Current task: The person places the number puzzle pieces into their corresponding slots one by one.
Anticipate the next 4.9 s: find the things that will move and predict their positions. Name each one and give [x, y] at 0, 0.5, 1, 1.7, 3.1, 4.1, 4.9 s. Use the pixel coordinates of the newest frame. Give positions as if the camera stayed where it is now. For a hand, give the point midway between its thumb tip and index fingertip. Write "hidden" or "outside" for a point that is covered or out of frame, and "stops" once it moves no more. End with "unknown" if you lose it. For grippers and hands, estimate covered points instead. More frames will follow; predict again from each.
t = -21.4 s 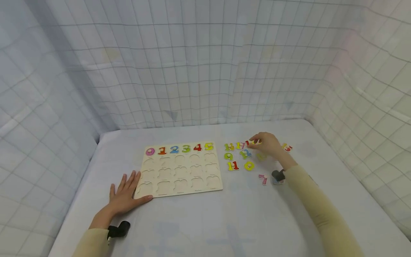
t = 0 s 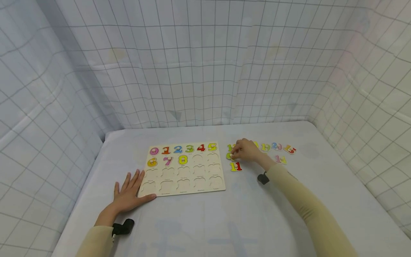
green number 9 puzzle piece: [230, 156] [210, 156] [197, 158] stops
right hand: [224, 156] [204, 156] [192, 157] [191, 159] [238, 144] [271, 175] [275, 180]

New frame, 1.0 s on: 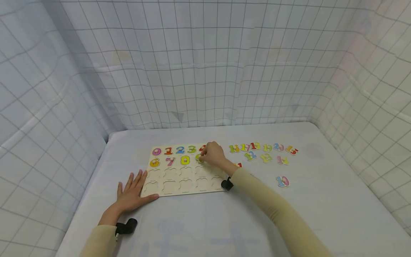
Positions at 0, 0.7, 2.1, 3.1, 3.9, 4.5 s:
blue and pink number 10 puzzle piece: [283, 181] [283, 181] [283, 181] [283, 181] [283, 181] [275, 176]
right hand: [194, 158] [193, 159] [239, 144] [273, 176] [277, 181] [268, 176]

